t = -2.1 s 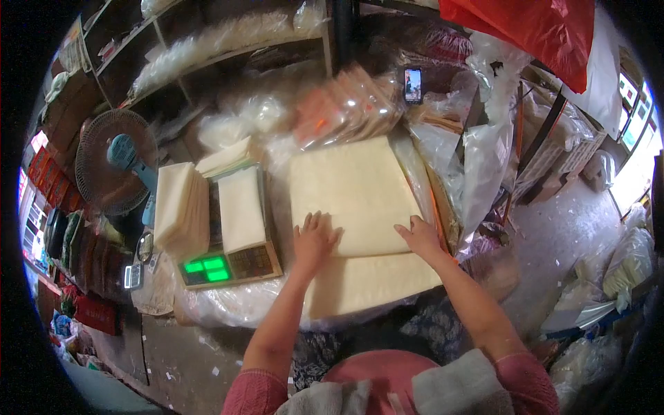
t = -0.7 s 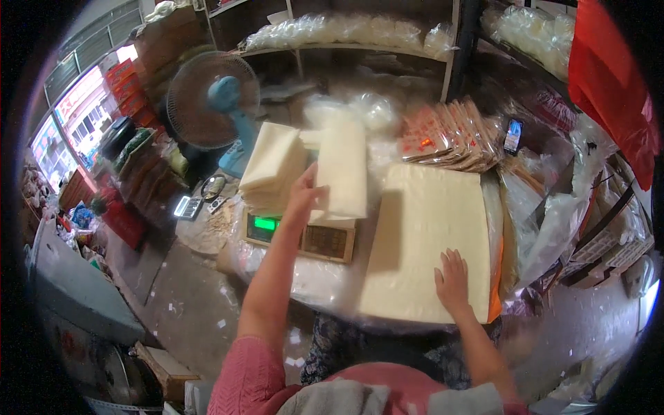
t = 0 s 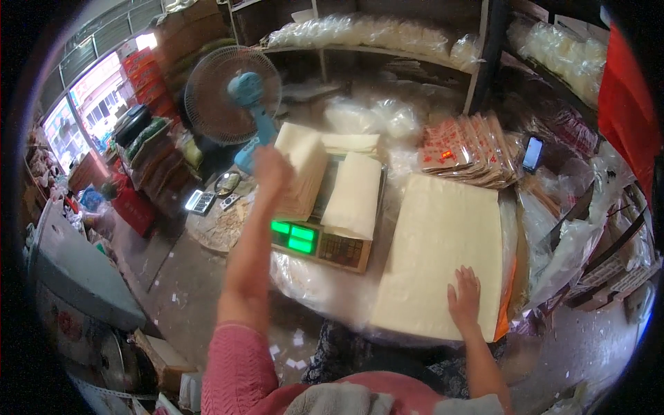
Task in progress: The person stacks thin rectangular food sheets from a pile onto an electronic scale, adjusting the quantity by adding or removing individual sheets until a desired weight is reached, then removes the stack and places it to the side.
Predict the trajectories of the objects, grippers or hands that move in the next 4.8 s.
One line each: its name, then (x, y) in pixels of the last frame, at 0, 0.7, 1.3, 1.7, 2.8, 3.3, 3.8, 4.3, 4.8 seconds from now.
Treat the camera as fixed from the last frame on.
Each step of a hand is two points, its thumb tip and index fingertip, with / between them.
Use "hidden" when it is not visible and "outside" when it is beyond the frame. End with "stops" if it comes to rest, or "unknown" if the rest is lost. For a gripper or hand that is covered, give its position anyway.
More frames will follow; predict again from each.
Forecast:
folded cream tofu sheet: (295, 154) (348, 147) (357, 193) (354, 192) hidden hidden hidden hidden hidden
folded cream tofu sheet: hidden (290, 155) (290, 155) (293, 156) (357, 188) stops
cream tofu sheet: (443, 254) (443, 254) (443, 254) (443, 254) (443, 254) (443, 254) (443, 254) (454, 252) (459, 268)
left hand: (288, 156)/(275, 152) (327, 166)/(321, 145) (332, 184)/(333, 170) (287, 168)/(273, 165) (346, 194)/(348, 184) (337, 202)/(336, 185) (344, 283)/(347, 268) (420, 315)/(425, 297) (400, 288)/(402, 268)
right hand: (451, 288)/(459, 272) (452, 289)/(461, 273) (452, 288)/(459, 272) (452, 288)/(460, 272) (452, 289)/(459, 273) (446, 284)/(454, 268) (407, 326)/(406, 321) (442, 315)/(444, 294) (457, 339)/(456, 322)

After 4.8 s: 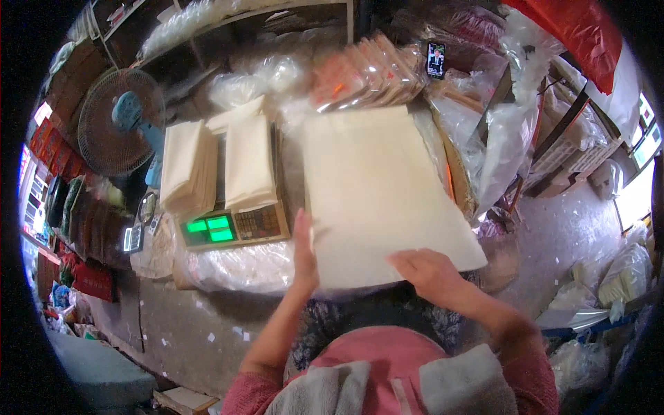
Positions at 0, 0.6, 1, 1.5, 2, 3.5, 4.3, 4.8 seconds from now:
cream tofu sheet: (380, 197) (371, 192) (369, 193) (364, 191) (363, 217) (368, 198) (333, 175) (251, 159)
left hand: (328, 240)/(323, 219) (315, 227)/(311, 220) (358, 245)/(341, 213) (311, 239)/(314, 222) (312, 237)/(305, 213) (355, 201)/(337, 181) (327, 211)/(299, 178) (240, 178)/(231, 159)
right hand: (408, 272)/(397, 254) (433, 204)/(433, 192) (424, 195)/(432, 180) (384, 220)/(389, 198) (412, 246)/(399, 238) (403, 191)/(417, 168) (383, 226)/(385, 205) (386, 224)/(386, 203)

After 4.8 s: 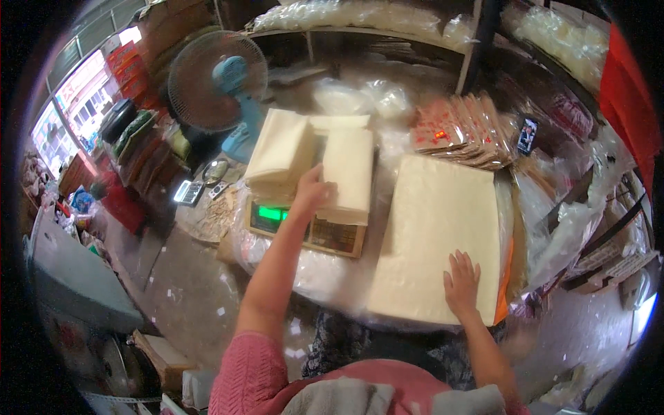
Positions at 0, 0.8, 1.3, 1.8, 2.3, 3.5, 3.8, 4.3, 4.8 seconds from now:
folded cream tofu sheet: (277, 144) (279, 126) (343, 166) stops
cream tofu sheet: (440, 238) (440, 238) (440, 238) (440, 238) (440, 238) (454, 249) (440, 264) (439, 240) (437, 241)
left hand: (335, 186)/(330, 164) (255, 136)/(255, 134) (324, 177)/(324, 159) (353, 261)/(354, 247) (378, 314)/(370, 279) (382, 277)/(391, 265) (369, 275)/(372, 273) (406, 272)/(408, 246) (400, 276)/(403, 254)
right hand: (446, 276)/(453, 258) (442, 276)/(449, 258) (445, 277)/(452, 259) (422, 297)/(423, 287) (405, 314)/(407, 315) (447, 330)/(443, 315) (499, 316)/(492, 305) (485, 263)/(493, 260) (456, 277)/(464, 258)

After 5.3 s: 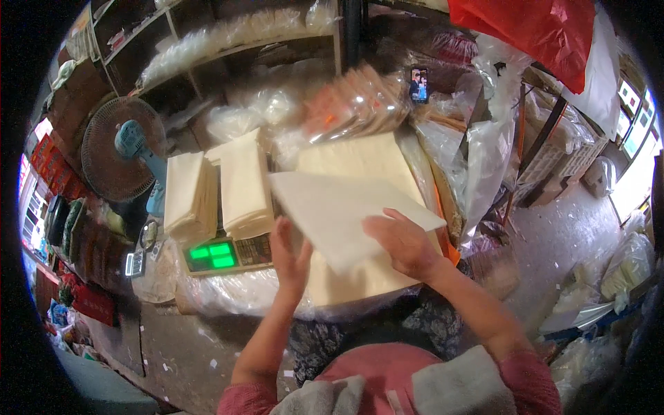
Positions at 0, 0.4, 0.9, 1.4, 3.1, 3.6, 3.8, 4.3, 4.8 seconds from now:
cream tofu sheet: (350, 213) (368, 244) (360, 231) (360, 231) (365, 230) (365, 230) (365, 231) (365, 227) (370, 227)
left hand: (308, 241)/(285, 218) (329, 290)/(337, 281) (329, 259)/(326, 258) (329, 257)/(326, 257) (371, 275)/(358, 234) (366, 271)/(358, 231) (353, 268)/(355, 237) (328, 228)/(320, 220) (356, 228)/(343, 206)
right hand: (385, 236)/(373, 222) (412, 279)/(402, 268) (405, 250)/(409, 253) (403, 250)/(408, 254) (403, 247)/(407, 241) (394, 269)/(386, 226) (408, 267)/(393, 236) (409, 231)/(419, 234) (400, 220)/(410, 193)

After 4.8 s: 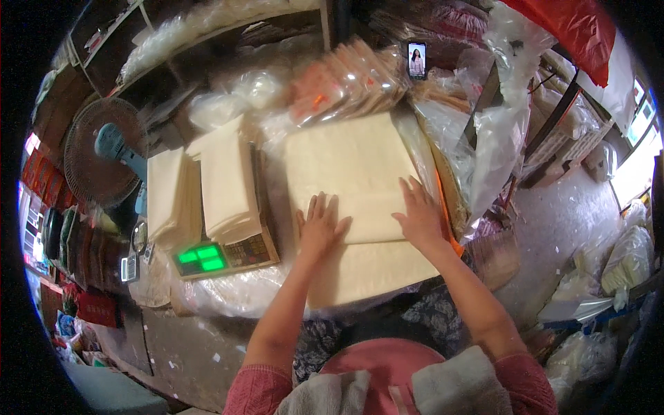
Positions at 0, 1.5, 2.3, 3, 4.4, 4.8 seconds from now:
cream tofu sheet: (363, 218) (227, 176) (231, 175) hidden hidden hidden
folded cream tofu sheet: (164, 190) (164, 190) (169, 185) (225, 168) (220, 174) (220, 174)
cream tofu sheet: (351, 169) (351, 169) (351, 169) (351, 169) (351, 169) (319, 244)
left hand: (348, 221)/(333, 198) (213, 208)/(204, 186) (167, 207)/(157, 211) (209, 192)/(194, 176) unknown
right hand: (395, 212)/(406, 182) (372, 234)/(375, 210) (377, 233)/(378, 210) unknown

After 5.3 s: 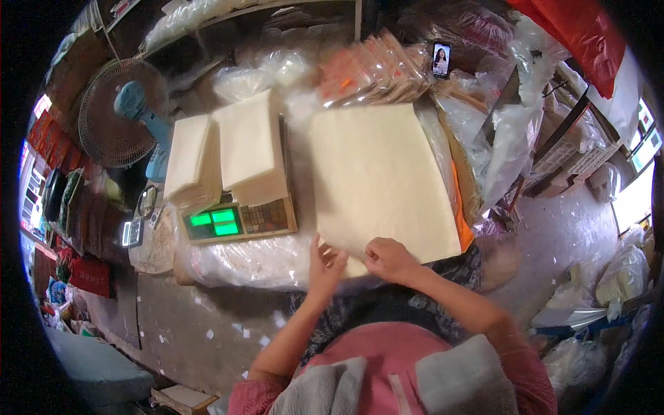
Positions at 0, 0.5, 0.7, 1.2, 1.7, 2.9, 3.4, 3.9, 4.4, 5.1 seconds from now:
cream tofu sheet: (381, 182) (378, 178) (377, 168) (381, 169) (387, 132) (373, 199) (378, 192) (377, 195) (368, 191) (372, 202)
left hand: (346, 254)/(322, 235) (359, 255)/(355, 247) (370, 259)/(364, 234) (354, 219)/(355, 205) (358, 188)/(341, 168) (313, 229)/(313, 227) (358, 241)/(354, 212) (338, 242)/(339, 223) (321, 213)/(294, 185) (363, 236)/(352, 202)
right hand: (367, 261)/(372, 255) (379, 261)/(372, 237) (410, 213)/(398, 201) (418, 215)/(404, 203) (448, 141)/(447, 125) (458, 226)/(459, 222) (441, 213)/(448, 202) (408, 224)/(407, 204) (407, 225)/(394, 210) (416, 220)/(424, 207)

